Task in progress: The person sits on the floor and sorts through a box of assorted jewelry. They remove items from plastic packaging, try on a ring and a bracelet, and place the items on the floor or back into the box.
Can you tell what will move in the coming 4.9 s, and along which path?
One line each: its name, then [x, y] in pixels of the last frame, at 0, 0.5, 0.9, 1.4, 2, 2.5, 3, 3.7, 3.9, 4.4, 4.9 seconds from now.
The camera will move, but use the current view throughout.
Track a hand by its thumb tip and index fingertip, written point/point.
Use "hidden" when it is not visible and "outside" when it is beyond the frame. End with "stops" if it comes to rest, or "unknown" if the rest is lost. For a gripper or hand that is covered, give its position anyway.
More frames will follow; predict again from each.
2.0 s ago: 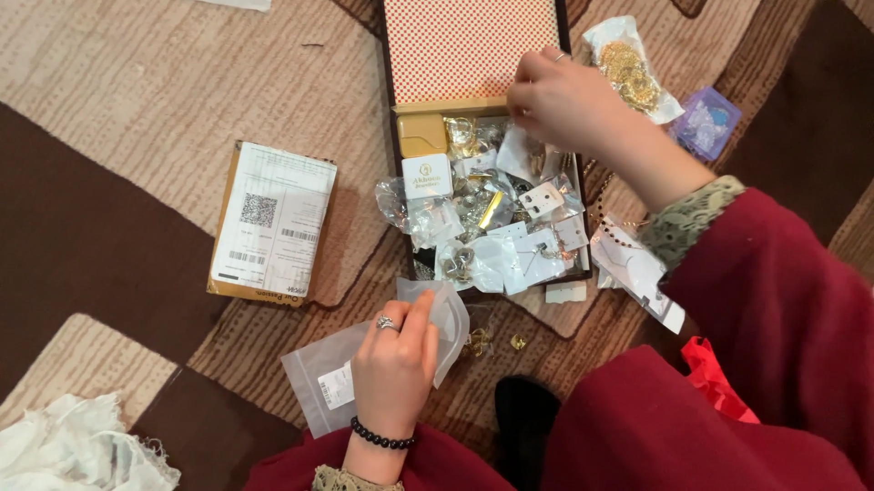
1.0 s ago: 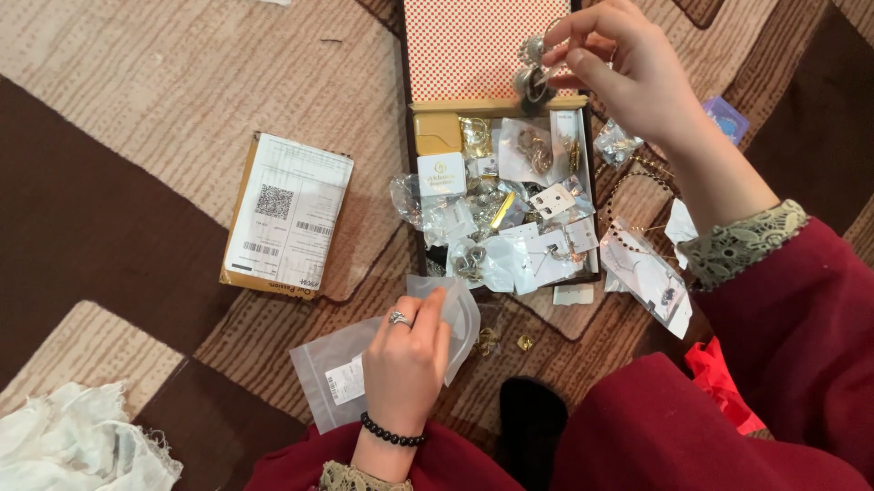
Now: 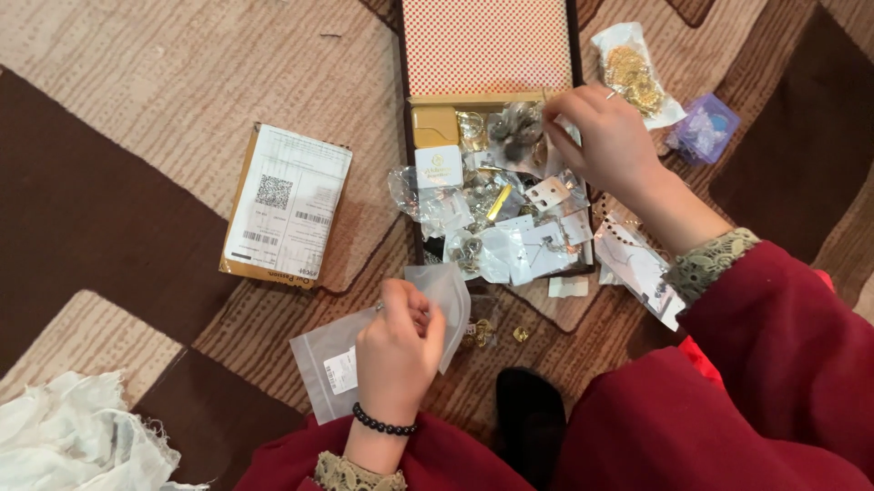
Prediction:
small frosted zip pouch: [442, 303] [433, 304] [423, 314] [419, 304] [414, 305] [413, 288] [430, 293] [417, 301] [413, 298] [417, 282] [418, 281]
silver hoop earrings with bell drops: [519, 130] [501, 283] [439, 346] [446, 336] [464, 312] [442, 324] [435, 320] [426, 314] [424, 308] [420, 294] [422, 294]
white plastic jewelry packet: [526, 153] [526, 153] [526, 153] [526, 153] [526, 153] [526, 153] [526, 153] [526, 153] [526, 153] [510, 146] [640, 85]
left hand: [431, 305]/[418, 307] [423, 311]/[416, 313] [424, 311]/[415, 314] [412, 319]/[411, 320] [437, 329]/[434, 336] [418, 317]/[413, 321] [431, 325]/[419, 321] [420, 322]/[406, 316] [414, 319]/[400, 315] [416, 301]/[405, 299] [418, 300]/[405, 299]
right hand: [547, 123]/[547, 119] [531, 287]/[524, 261] [469, 304]/[460, 298] [457, 324]/[455, 312] [465, 283]/[461, 278] [451, 333]/[447, 311] [445, 321]/[439, 296] [445, 304]/[447, 301] [514, 196]/[513, 192] [527, 169]/[526, 149] [645, 117]/[642, 123]

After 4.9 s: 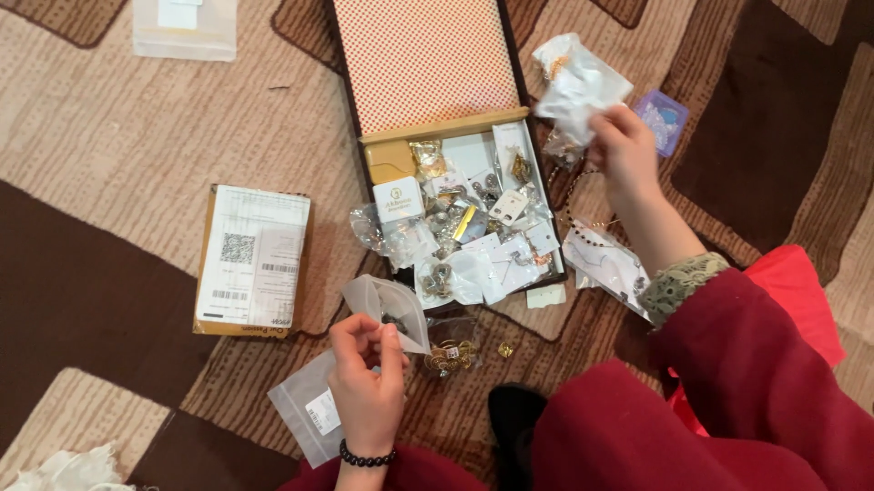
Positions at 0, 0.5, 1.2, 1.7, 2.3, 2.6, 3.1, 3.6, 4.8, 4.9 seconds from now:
white plastic jewelry packet: [582, 90] [586, 133] stops
small white card with silver disc earrings: [448, 184] [448, 184] [441, 202] [488, 196] [468, 188] [459, 184] [443, 359] [465, 405] [475, 400] [475, 399]
left hand: [390, 330]/[378, 331] [395, 330]/[383, 331] [391, 331]/[378, 330] [377, 339]/[361, 333] [378, 340]/[363, 336] [374, 342]/[360, 335] [447, 377]/[419, 350] [443, 441]/[454, 443] [453, 413]/[457, 404] [451, 411]/[453, 403]
right hand: [592, 120]/[589, 125] [480, 176]/[477, 162] [450, 220]/[448, 213] [477, 225]/[469, 186] [443, 214]/[447, 213] [445, 194]/[440, 194] [438, 375]/[423, 362] [486, 396]/[475, 382] [477, 409]/[461, 404] [477, 409]/[461, 404]

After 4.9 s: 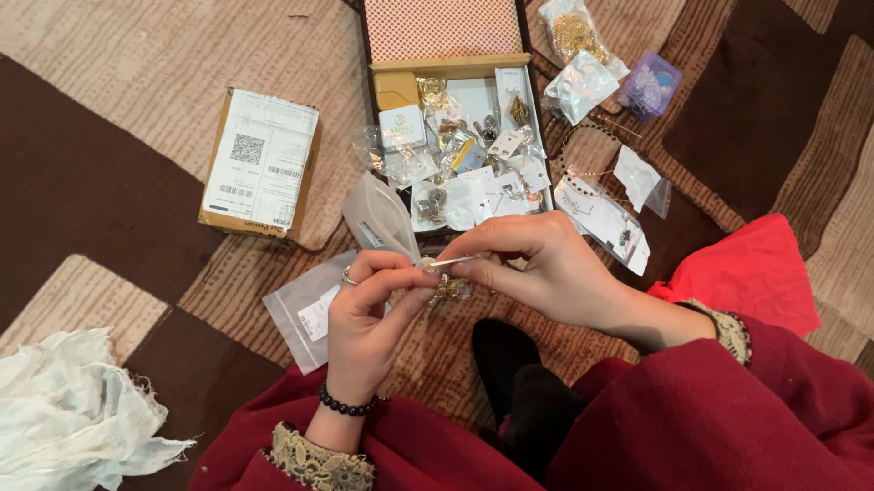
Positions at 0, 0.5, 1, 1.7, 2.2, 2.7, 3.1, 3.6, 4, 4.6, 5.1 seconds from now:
left hand: [430, 286]/[432, 278] [431, 286]/[431, 277] [427, 287]/[430, 278] [427, 284]/[431, 276] [427, 288]/[433, 279] [427, 286]/[432, 279] [426, 286]/[430, 277] [421, 283]/[424, 277] [417, 279]/[417, 273] [434, 278]/[433, 264] [434, 255]/[429, 247]
right hand: [452, 264]/[438, 256] [452, 263]/[436, 257] [454, 262]/[440, 259] [454, 260]/[440, 255] [450, 261]/[439, 256] [452, 262]/[439, 255] [446, 259]/[434, 256] [448, 256]/[437, 251] [441, 262]/[431, 259] [445, 275]/[444, 261] [558, 143]/[541, 134]

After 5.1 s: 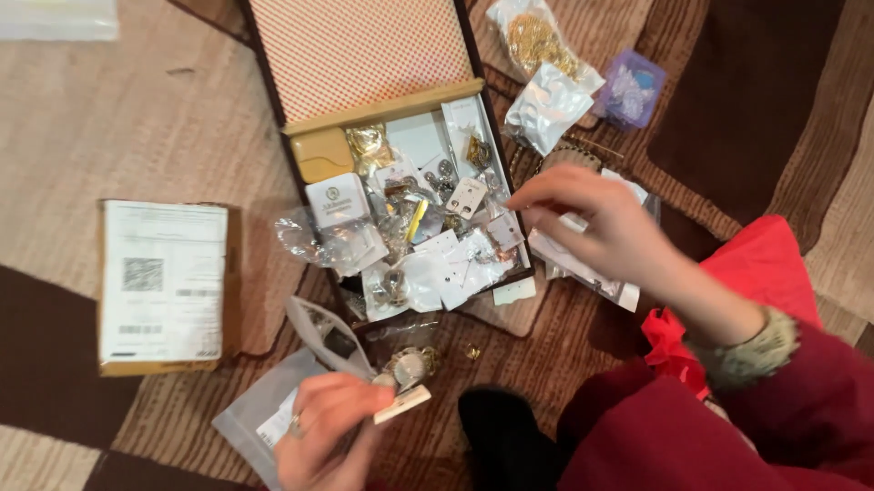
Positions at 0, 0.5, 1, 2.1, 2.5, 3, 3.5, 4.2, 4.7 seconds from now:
small white card with silver disc earrings: [402, 400] [434, 401] [419, 389] [424, 429] [421, 423] [428, 440] [423, 427] [424, 422] [421, 430]
left hand: [394, 407]/[387, 397] [421, 413]/[425, 408] [416, 409]/[404, 389] [414, 440]/[392, 420] [408, 428]/[390, 416] [402, 450]/[399, 429] [396, 436]/[387, 420] stops
right hand: [530, 216]/[508, 208] [491, 238]/[474, 237] [427, 406]/[407, 385] [421, 455]/[443, 453] [415, 452]/[443, 456] [431, 460]/[425, 448] [416, 441]/[430, 424] [421, 432]/[434, 417] [417, 443]/[430, 429]

